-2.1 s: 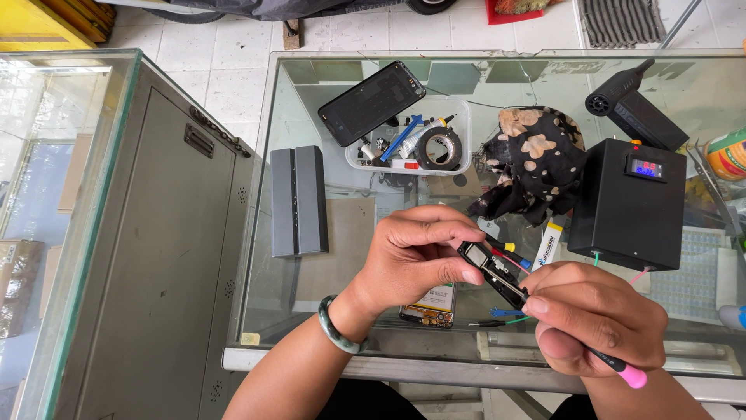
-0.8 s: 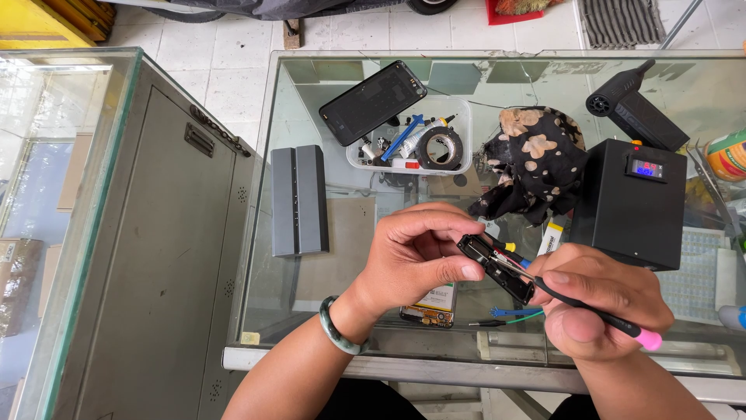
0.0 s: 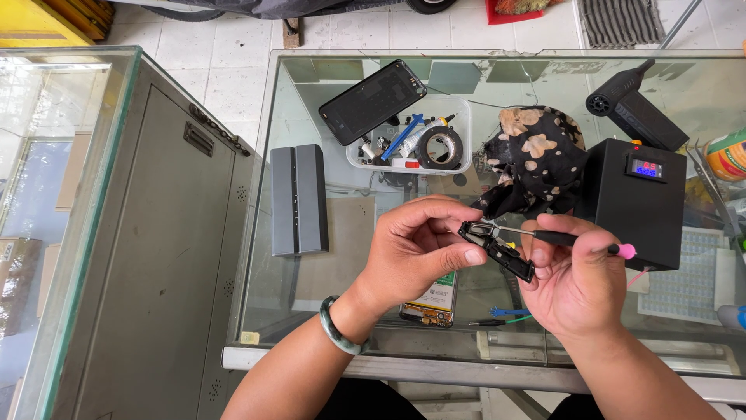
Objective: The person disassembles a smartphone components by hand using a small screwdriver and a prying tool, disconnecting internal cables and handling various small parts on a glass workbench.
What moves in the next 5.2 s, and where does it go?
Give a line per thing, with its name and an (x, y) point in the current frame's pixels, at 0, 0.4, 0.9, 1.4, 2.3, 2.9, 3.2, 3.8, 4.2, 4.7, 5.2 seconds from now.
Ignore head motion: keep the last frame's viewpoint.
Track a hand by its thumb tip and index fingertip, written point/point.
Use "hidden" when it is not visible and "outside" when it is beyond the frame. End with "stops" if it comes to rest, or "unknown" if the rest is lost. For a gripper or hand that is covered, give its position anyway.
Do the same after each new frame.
black screwdriver with pink cap: (557, 238) (553, 231) (559, 224) (569, 206) (558, 217) (556, 245) (554, 241) (560, 225) (555, 224) (554, 234) (553, 239)
black plastic speaker housing: (498, 251) (499, 248) (499, 237) (478, 199) (482, 212) (478, 224) (475, 216) (441, 198) (438, 199) (442, 201) (446, 203)
small silver speaker module: (480, 230) (484, 225) (493, 212) (514, 193) (490, 194) (482, 216) (481, 212) (490, 198) (486, 197) (483, 212) (480, 223)
left hand: (481, 258)/(474, 216) (481, 257)/(475, 214) (480, 252)/(474, 210) (463, 209)/(455, 179) (465, 222)/(460, 188) (461, 237)/(463, 197) (459, 223)/(459, 186) (432, 206)/(431, 184) (426, 207)/(421, 185) (480, 246)/(481, 212) (458, 229)/(459, 175)
right hand: (599, 235)/(551, 223) (599, 224)/(548, 217) (595, 213)/(558, 211) (617, 192)/(565, 194) (573, 214)/(549, 203) (561, 241)/(544, 235) (563, 239)/(542, 231) (572, 221)/(553, 216) (567, 220)/(550, 215) (567, 230)/(543, 224) (566, 233)/(542, 229)

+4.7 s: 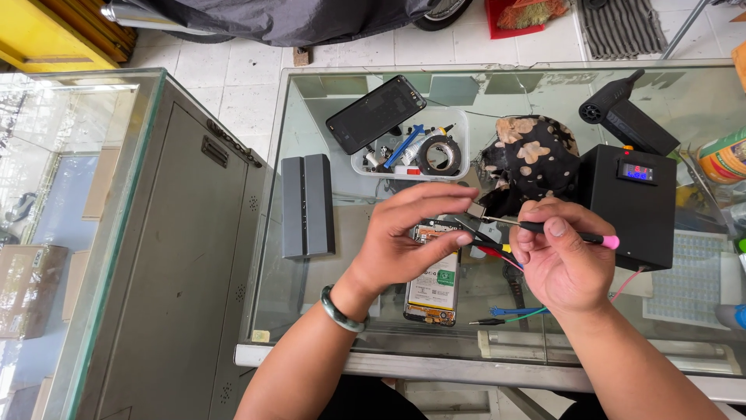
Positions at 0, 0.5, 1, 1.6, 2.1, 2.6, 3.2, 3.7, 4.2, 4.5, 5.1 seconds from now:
black screwdriver with pink cap: (541, 229) (540, 233) (596, 208) (609, 202) (606, 213) (571, 233) (543, 231) (536, 230) stops
small silver speaker module: (476, 210) (472, 220) (532, 181) (542, 174) (535, 185) (499, 213) (473, 217) stops
left hand: (470, 239)/(469, 207) (450, 224)/(451, 175) (439, 201)/(450, 179) (499, 184)/(507, 196) (502, 175)/(509, 145) (479, 219)/(490, 178) (451, 212)/(462, 181) (451, 214)/(468, 185) (472, 234)/(481, 196) (474, 232)/(484, 204) (473, 234)/(479, 211)
right hand: (552, 224)/(531, 220) (551, 227)/(529, 225) (620, 203)/(595, 199) (630, 194)/(608, 196) (622, 209)/(602, 209) (578, 226)/(559, 223) (547, 225)/(527, 221) (535, 227)/(519, 223) stops

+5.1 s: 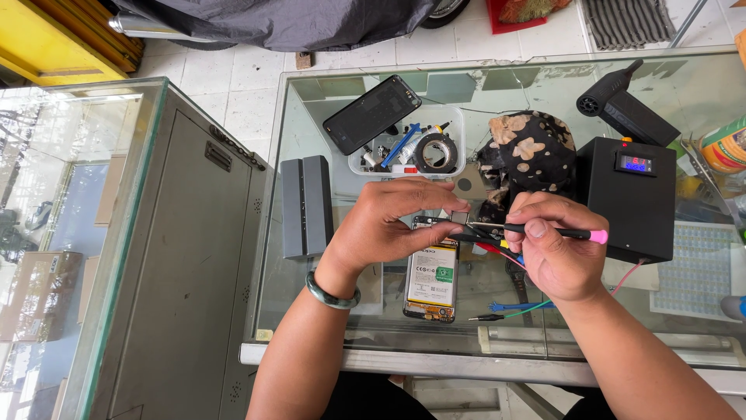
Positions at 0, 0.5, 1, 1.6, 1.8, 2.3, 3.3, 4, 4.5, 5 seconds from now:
black screwdriver with pink cap: (528, 229) (541, 221) (546, 189) (544, 195) (542, 200) (539, 205) (557, 211) (563, 214) (559, 208) (549, 205)
small silver speaker module: (459, 217) (453, 211) (449, 206) (472, 215) (477, 222) (483, 222) (495, 240) (501, 256) (497, 247) (485, 229)
left hand: (463, 231)/(466, 208) (456, 230)/(454, 206) (454, 220)/(453, 203) (465, 221)/(462, 211) (472, 230)/(469, 216) (478, 233)/(475, 217) (486, 250)/(488, 231) (487, 268)/(491, 249) (485, 264)/(487, 238) (476, 247)/(477, 219)
right hand: (529, 226)/(512, 221) (555, 212)/(527, 210) (496, 200)/(496, 192) (494, 211)/(489, 206) (492, 217)/(488, 211) (487, 230)/(486, 215) (500, 246)/(500, 231) (504, 263)/(514, 245) (502, 258)/(510, 235) (551, 221)/(525, 185)

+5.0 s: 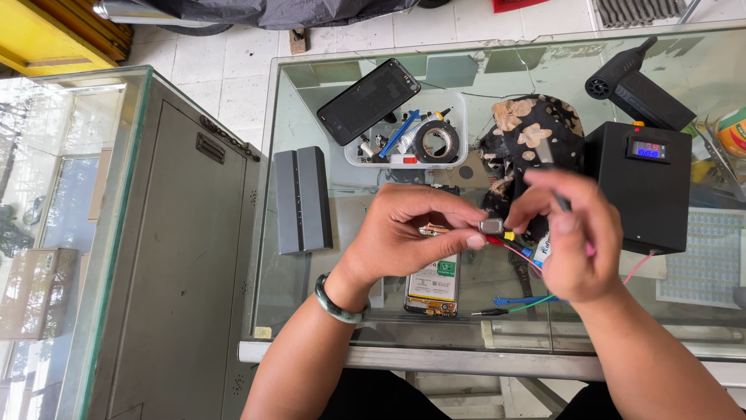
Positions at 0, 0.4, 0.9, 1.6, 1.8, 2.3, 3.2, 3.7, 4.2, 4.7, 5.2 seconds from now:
black screwdriver with pink cap: (564, 205) (504, 184) (483, 194) stops
small silver speaker module: (491, 226) (482, 218) (476, 209) (474, 207) (474, 205) (475, 203) (470, 205) (460, 246) (459, 253) (468, 253) (474, 254)
red test probe with wire: (494, 240) (494, 240) (487, 240) (490, 250) (507, 217) (510, 204) (508, 207) (503, 239) (484, 255) (485, 256) (507, 220)
left hand: (481, 245)/(481, 216) (473, 233)/(471, 210) (468, 225)/(467, 203) (466, 219)/(467, 203) (465, 218)/(468, 201) (467, 215)/(470, 198) (461, 213)/(467, 203) (451, 251)/(463, 244) (450, 258)/(456, 250) (448, 246)/(454, 239) (439, 222)/(450, 226)
right hand: (561, 217)/(533, 177) (519, 227)/(498, 191) (493, 249)/(513, 248) (497, 262)/(505, 255) (513, 226)/(519, 213) (511, 209)/(507, 203) (513, 210)/(511, 211) (512, 239)/(510, 247) (495, 255)/(487, 258) (492, 256)/(494, 264) (518, 225)/(514, 226)

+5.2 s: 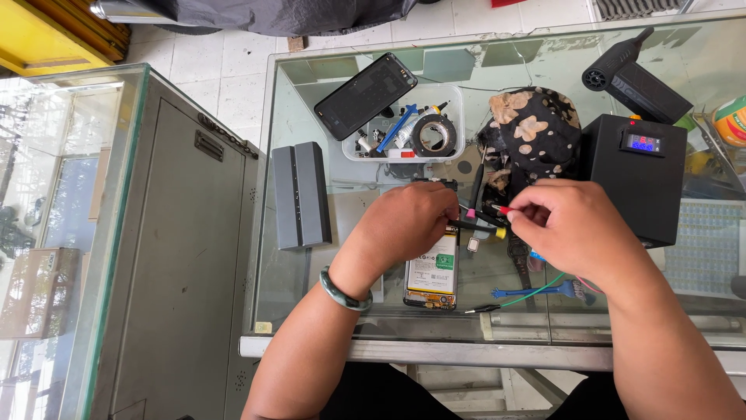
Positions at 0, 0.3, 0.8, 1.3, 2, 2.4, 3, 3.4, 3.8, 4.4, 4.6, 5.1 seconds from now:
small silver speaker module: (473, 245) (473, 245) (473, 245) hidden hidden (517, 176) (515, 176) (499, 179) (498, 181) (493, 182) stops
red test probe with wire: (505, 210) (504, 231) (491, 219) (493, 224) (496, 232) stops
black tweezers with yellow end: (474, 226) (470, 231) (460, 217) (454, 219) (460, 221) (475, 227) stops
left hand: (437, 213)/(448, 217) (441, 217)/(452, 213) (422, 209)/(431, 208) (426, 202)/(435, 194) (430, 200)/(446, 197) (501, 185)/(502, 153) (474, 179)/(486, 165) (466, 205)/(477, 177) (489, 195)/(481, 170) (485, 194)/(479, 165) (484, 189)/(472, 166) (485, 195)/(467, 168)
right hand: (515, 215)/(512, 216) (513, 235)/(519, 245) (506, 232)/(503, 232) (481, 243)/(477, 244) (500, 213)/(505, 214) (526, 176)/(530, 180) (526, 174)/(519, 173) (508, 180)/(507, 164) (507, 182)/(509, 160) (504, 178)/(506, 168) (503, 178)/(506, 170) (511, 171)/(506, 169)

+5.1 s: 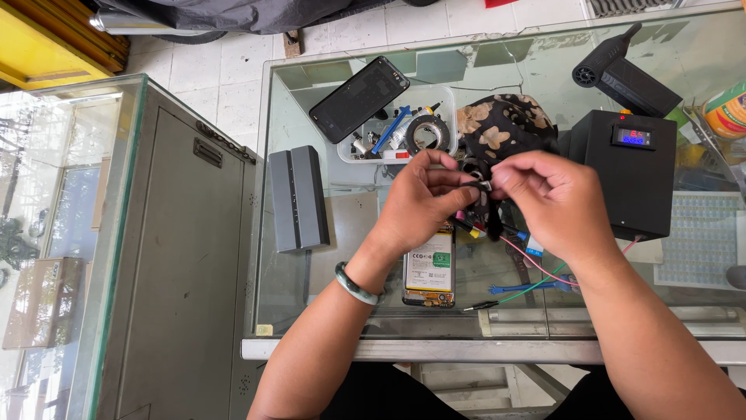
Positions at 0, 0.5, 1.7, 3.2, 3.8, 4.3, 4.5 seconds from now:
small silver speaker module: (484, 186) (463, 176) (471, 183) (484, 195) (486, 192) (512, 164) (513, 163)
red test probe with wire: (486, 230) (485, 229) (508, 191) (515, 196) (516, 194) (533, 171) (534, 170)
left hand: (476, 194)/(457, 168) (450, 182)/(427, 157) (460, 195)/(432, 164) (474, 207)/(447, 178) (471, 200)/(450, 171) (461, 185)/(447, 166) (459, 184)/(445, 166)
right hand: (499, 169)/(495, 168) (493, 231)/(494, 231) (511, 201)/(510, 194) (515, 200)/(514, 200) (517, 198)/(516, 199) (542, 179)/(534, 177) (542, 178)/(534, 176)

